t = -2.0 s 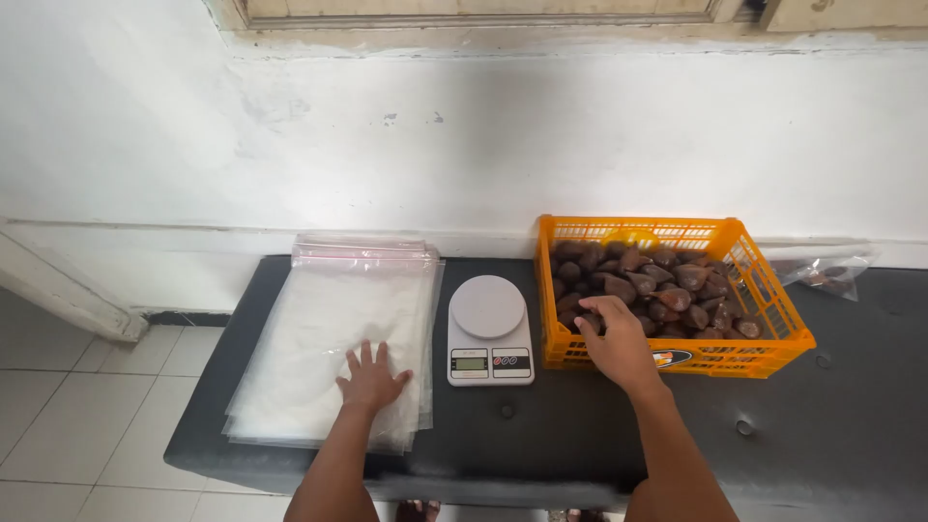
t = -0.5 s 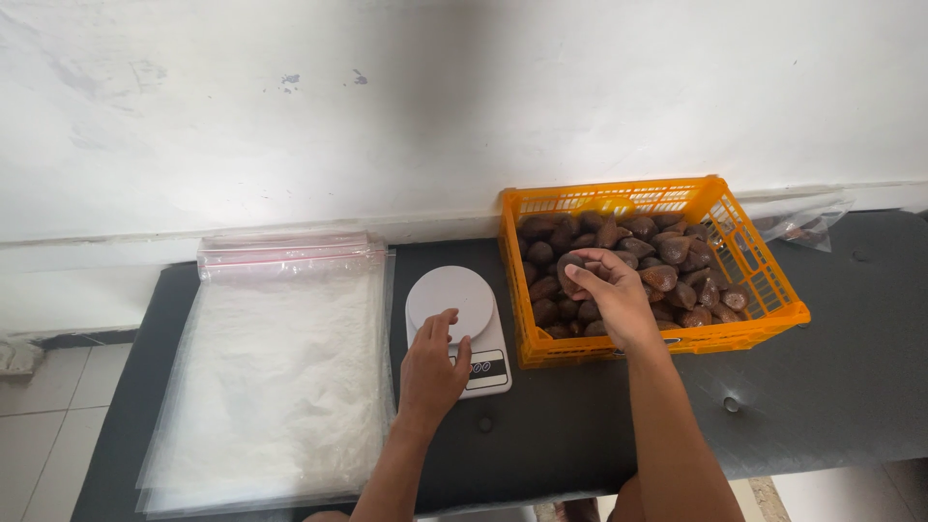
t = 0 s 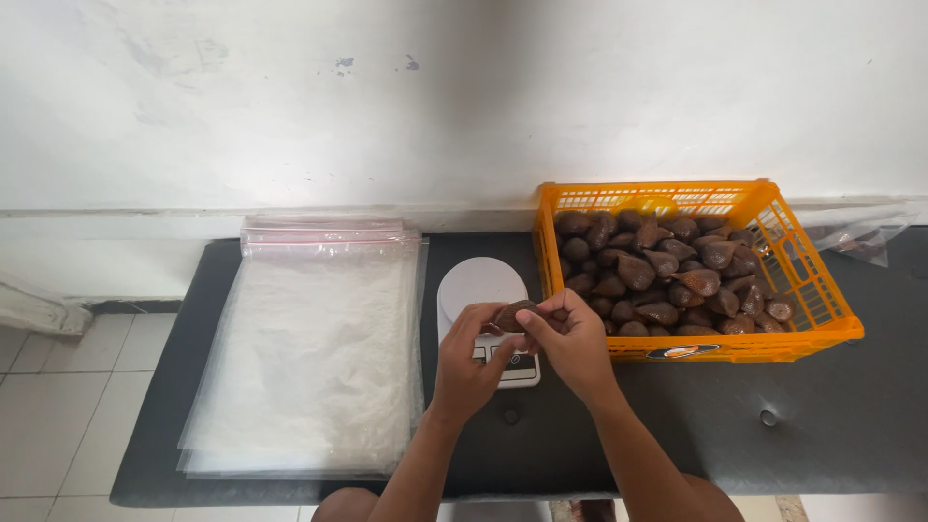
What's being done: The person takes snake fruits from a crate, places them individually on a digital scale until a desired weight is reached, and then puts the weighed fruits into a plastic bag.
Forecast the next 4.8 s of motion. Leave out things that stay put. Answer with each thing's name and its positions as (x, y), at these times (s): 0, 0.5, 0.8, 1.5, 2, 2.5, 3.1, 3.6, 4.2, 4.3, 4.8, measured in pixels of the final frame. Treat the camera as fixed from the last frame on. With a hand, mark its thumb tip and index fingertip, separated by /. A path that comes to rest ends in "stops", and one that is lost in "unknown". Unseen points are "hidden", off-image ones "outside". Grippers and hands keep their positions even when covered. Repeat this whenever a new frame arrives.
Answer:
brown snake fruit: (515, 316) (483, 311) (484, 308) (474, 312) (475, 312) (478, 313) (478, 311) (469, 308) hidden hidden hidden
brown snake fruit: hidden hidden hidden hidden hidden hidden (650, 279) (537, 300) (515, 328) (510, 325) (488, 317)
left hand: (523, 338)/(506, 305) (482, 312)/(483, 306) (450, 300)/(443, 294) (459, 310)/(450, 301) (463, 313)/(459, 301) (473, 319)/(471, 305) (474, 317)/(475, 305) (509, 324)/(507, 301) (505, 331)/(502, 308) (500, 328)/(495, 308) (482, 312)/(470, 305)
right hand: (523, 317)/(536, 317) (491, 330)/(491, 302) (488, 321)/(489, 300) (481, 318)/(485, 295) (666, 272)/(676, 256) (669, 319)/(662, 301) (652, 294)/(662, 282) (556, 303)/(529, 298) (533, 311)/(502, 316) (535, 306)/(499, 317) (489, 337)/(489, 305)

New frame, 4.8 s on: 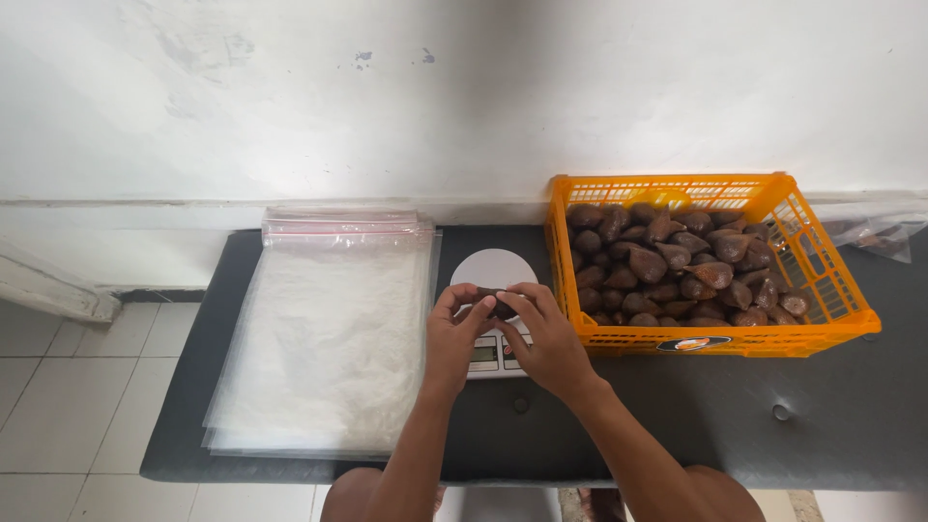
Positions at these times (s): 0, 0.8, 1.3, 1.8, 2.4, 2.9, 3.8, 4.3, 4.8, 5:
brown snake fruit: hidden (473, 297) (477, 293) (469, 289) (467, 272) stops
brown snake fruit: (497, 304) (514, 289) (502, 296) (495, 293) (486, 258) stops
brown snake fruit: hidden hidden hidden hidden hidden hidden (643, 262) (547, 264) (489, 287) (490, 288)
left hand: (491, 299)/(479, 293) (482, 324)/(489, 301) (482, 324)/(491, 301) (471, 320)/(481, 298) (471, 317)/(476, 281) (478, 315)/(476, 275) (509, 313)/(518, 289) (504, 291)/(500, 273) (477, 277)/(476, 271) (475, 278)/(470, 272)
right hand: (498, 324)/(499, 293) (514, 300)/(516, 279) (505, 307)/(502, 286) (505, 305)/(508, 295) (507, 267)/(491, 250) (512, 260)/(500, 223) (641, 284)/(645, 243) (549, 282)/(548, 250) (490, 309)/(495, 272) (495, 305)/(493, 272)

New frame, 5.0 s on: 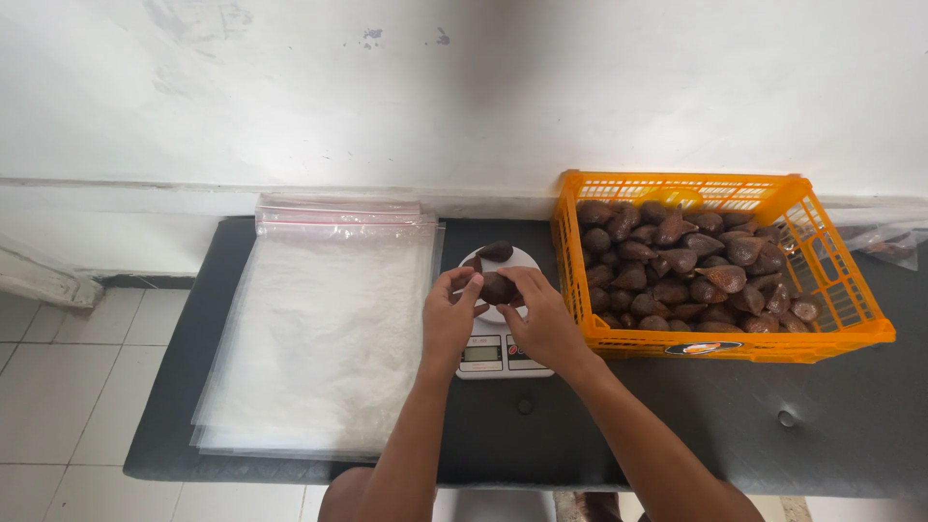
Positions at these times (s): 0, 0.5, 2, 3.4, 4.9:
brown snake fruit: (496, 287) (519, 277) (520, 266) stops
brown snake fruit: hidden hidden (754, 261) (541, 276) (481, 296)
left hand: (481, 277)/(475, 270) (464, 279)/(459, 268) (474, 289)/(476, 280) (518, 300)/(519, 276) (483, 307)/(476, 291)
right hand: (501, 306)/(500, 271) (528, 290)/(533, 261) (744, 272)/(760, 256) (531, 299)/(550, 266) (664, 281)/(663, 254)

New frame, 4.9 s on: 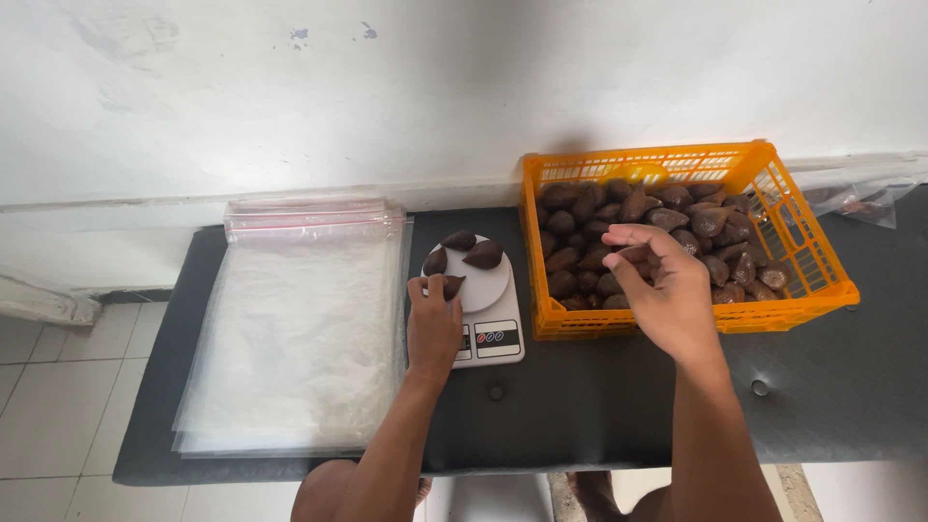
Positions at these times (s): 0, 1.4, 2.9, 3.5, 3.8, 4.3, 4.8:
brown snake fruit: hidden hidden (621, 220) (457, 278) (478, 285) (489, 289) (480, 283)
left hand: (452, 297)/(444, 282) (460, 314)/(455, 271) (462, 298)/(454, 268) (448, 280)/(453, 262) (458, 284)/(458, 270) (418, 284)/(418, 274) (391, 322)/(383, 314)
right hand: (615, 258)/(612, 231) (673, 257)/(680, 237) (613, 229)/(624, 211) (464, 291)/(465, 261) (477, 303)/(478, 272) (499, 302)/(492, 283) (492, 291)/(480, 273)

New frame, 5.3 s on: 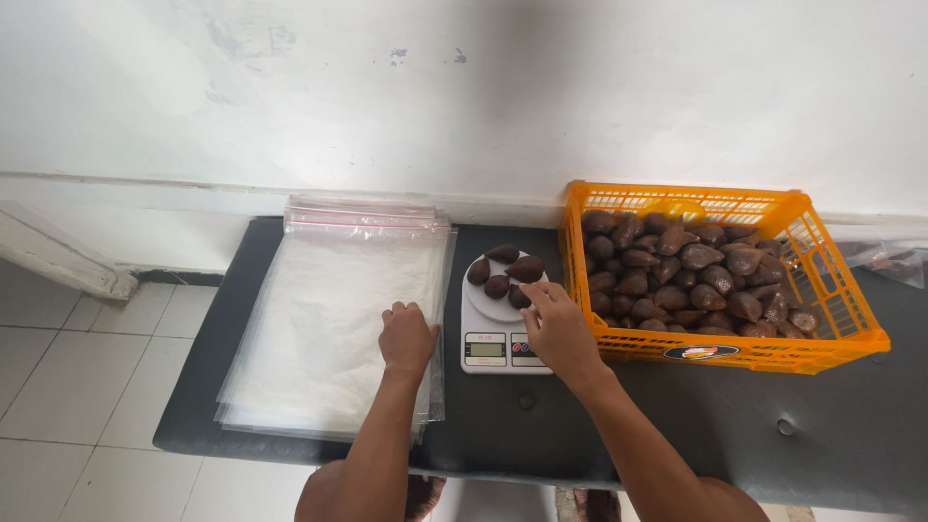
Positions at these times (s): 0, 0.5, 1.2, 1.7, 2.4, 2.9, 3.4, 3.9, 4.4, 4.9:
clear zip bag with red seal: (341, 316) (341, 316) (357, 313) (507, 372) (526, 363) (538, 378) (553, 375) (555, 370) (547, 366) (543, 373)
left hand: (436, 327)/(416, 320) (433, 325)/(417, 326) (423, 298)/(422, 304) (575, 393)/(551, 384) (393, 279)/(398, 288) (403, 282)/(425, 288) (437, 298)/(427, 270) (438, 292)/(445, 276) (435, 292)/(446, 275) (434, 297)/(455, 290)
right hand: (524, 308)/(521, 284) (542, 329)/(544, 301) (527, 323)/(533, 301) (555, 290)/(544, 273) (587, 304)/(583, 287) (621, 278)/(616, 291) (632, 275)/(636, 239) (643, 270)/(643, 266) (640, 270)/(624, 271) (642, 270)/(633, 281)

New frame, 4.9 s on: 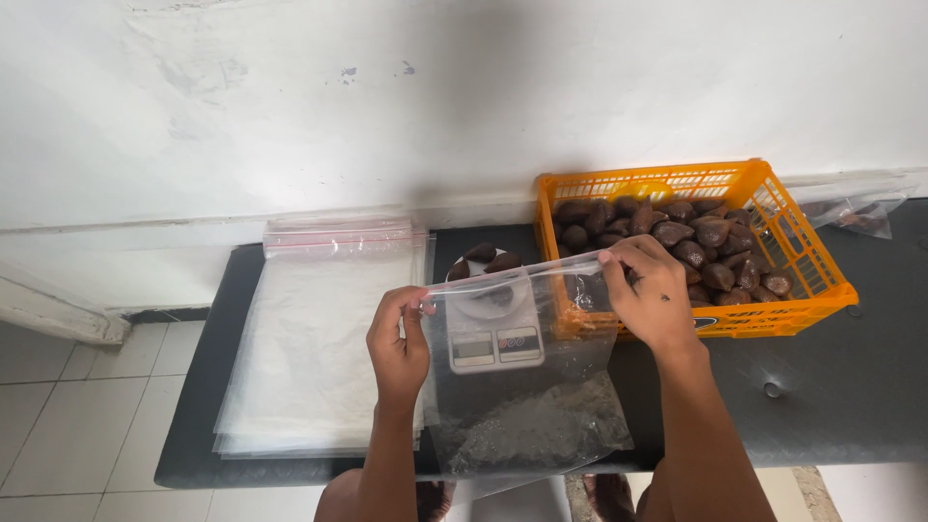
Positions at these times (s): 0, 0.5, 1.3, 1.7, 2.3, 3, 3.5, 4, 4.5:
clear zip bag with red seal: (522, 362) (528, 358) (447, 303) (439, 283) (434, 285) (442, 270) (484, 288) (475, 286) (476, 276)
left hand: (408, 301)/(427, 292) (424, 299)/(414, 302) (248, 370)/(231, 385) (299, 336)/(317, 296) (338, 337)/(350, 312) (350, 330)/(343, 319) (396, 324)/(392, 332) (359, 324)/(358, 324) (360, 323)/(362, 314)
right hand: (607, 251)/(600, 263) (605, 261)/(600, 252) (641, 289)/(650, 283) (571, 271)/(557, 260) (537, 320)/(498, 295) (547, 273)/(546, 258) (582, 264)/(572, 260) (575, 267)/(570, 270) (579, 263)/(576, 251)

